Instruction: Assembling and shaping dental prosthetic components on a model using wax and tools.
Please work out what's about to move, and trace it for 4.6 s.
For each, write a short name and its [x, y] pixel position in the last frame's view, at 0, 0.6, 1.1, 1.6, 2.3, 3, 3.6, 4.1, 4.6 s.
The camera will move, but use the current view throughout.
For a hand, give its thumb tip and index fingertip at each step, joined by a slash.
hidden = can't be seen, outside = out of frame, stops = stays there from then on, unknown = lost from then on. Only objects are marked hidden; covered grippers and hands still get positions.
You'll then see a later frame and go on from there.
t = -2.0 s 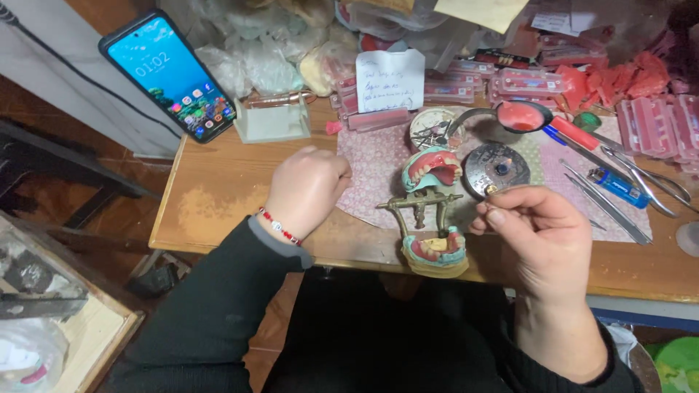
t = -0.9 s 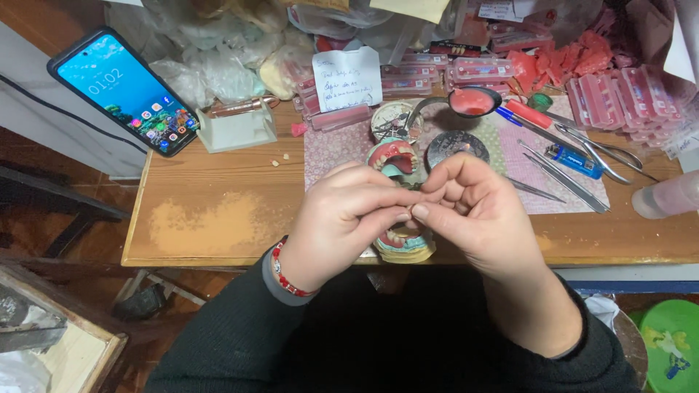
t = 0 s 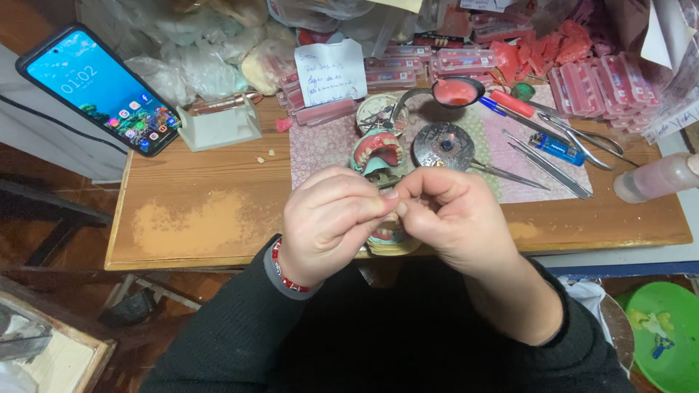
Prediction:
small artificial tooth: [396, 202] [392, 201] [394, 203] [398, 206] [388, 206] [400, 224] [354, 188] [326, 155] [321, 151]
left hand: [392, 214]/[389, 202] [386, 207]/[390, 187] [389, 209]/[389, 197] [389, 214]/[392, 200] [385, 211]/[384, 198] [392, 232]/[391, 224] [342, 189]/[337, 177] [317, 160]/[314, 146] [314, 154]/[316, 140]
right hand: [400, 207]/[391, 206] [400, 200]/[398, 200] [400, 207]/[395, 205] [401, 209]/[393, 205] [401, 211]/[392, 204] [396, 227]/[391, 223] [525, 134]/[517, 153] [481, 83]/[469, 65] [476, 71]/[446, 59]

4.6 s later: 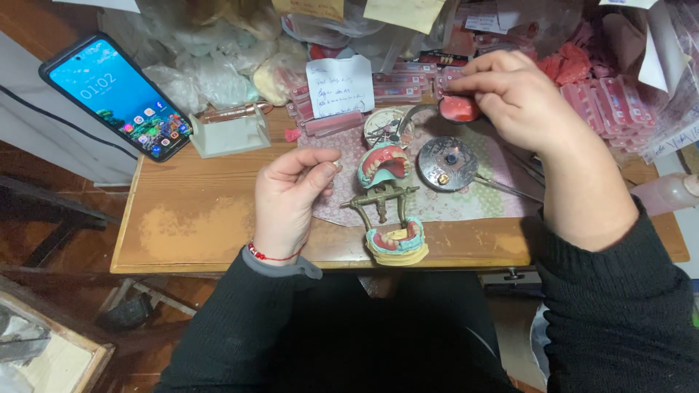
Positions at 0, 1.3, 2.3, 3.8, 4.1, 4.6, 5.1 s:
dental articulator with upper and lower denture casts: [389, 204] [389, 204] [400, 235] [404, 246] [404, 246] [396, 240] [394, 229]
small artificial tooth: [337, 165] hidden [413, 231] [412, 246] [411, 247] [409, 234] [404, 221]
left hand: [331, 168]/[332, 155] [375, 199]/[380, 163] [410, 217]/[428, 184] [419, 241]/[435, 205] [418, 238]/[437, 205] [421, 230]/[417, 192] [399, 210]/[409, 182]
right hand: [487, 96]/[458, 84] [423, 216]/[437, 208] [414, 241]/[424, 243] [418, 252]/[415, 247] [422, 249]/[421, 246] [418, 234]/[424, 205] [412, 221]/[415, 198]

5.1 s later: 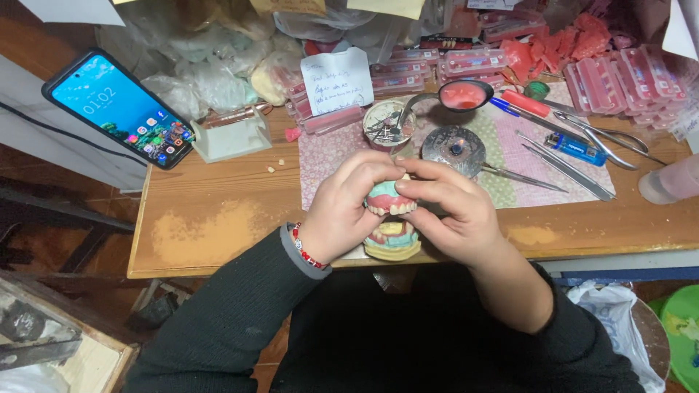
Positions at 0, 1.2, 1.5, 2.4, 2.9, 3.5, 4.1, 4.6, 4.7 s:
dental articulator with upper and lower denture casts: [391, 218] [393, 207] stops
left hand: [389, 200]/[396, 170] [383, 211]/[391, 199] [385, 210]/[395, 195] [386, 206]/[395, 194] [386, 205]/[389, 196] [388, 207]/[392, 196] [387, 207]/[394, 198] [381, 207]/[393, 190] [383, 207]/[393, 190]
right hand: [405, 210]/[404, 186] [394, 204]/[404, 181] stops

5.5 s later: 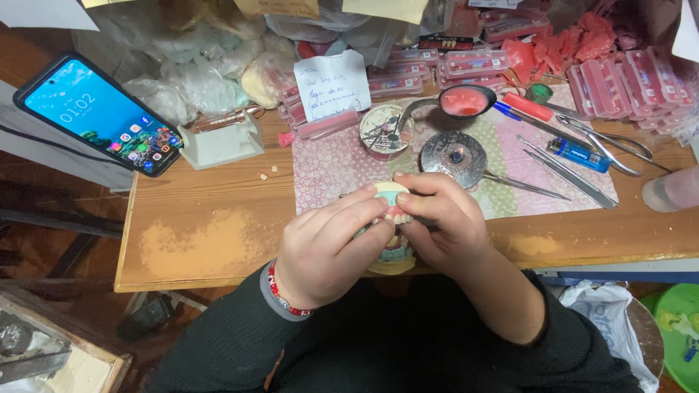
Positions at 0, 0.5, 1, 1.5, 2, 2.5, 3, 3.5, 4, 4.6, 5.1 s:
dental articulator with upper and lower denture casts: [393, 226] [392, 225] [392, 226] [394, 227] [393, 227] [392, 227] [388, 225] [387, 226] [383, 226] [384, 237] [385, 237]
small artificial tooth: hidden hidden hidden hidden hidden hidden [390, 218] [389, 219] [387, 216] [388, 240] [389, 242]
left hand: [382, 235]/[390, 223] [384, 233]/[389, 218] [383, 228]/[385, 218] [383, 229]/[392, 216] [385, 231]/[391, 216] [381, 226]/[389, 209] [387, 229]/[381, 190] [387, 230]/[385, 193] [364, 217]/[378, 178] [363, 233]/[386, 199] [363, 232]/[386, 200]
right hand: [391, 217]/[404, 197] [395, 218]/[402, 198] [394, 217]/[402, 198] [395, 216]/[404, 199] [394, 216]/[401, 198] [393, 216]/[403, 198] [396, 219]/[405, 195] [396, 217]/[404, 195] [401, 291]/[399, 194] [397, 279]/[404, 219] [396, 279]/[403, 221]

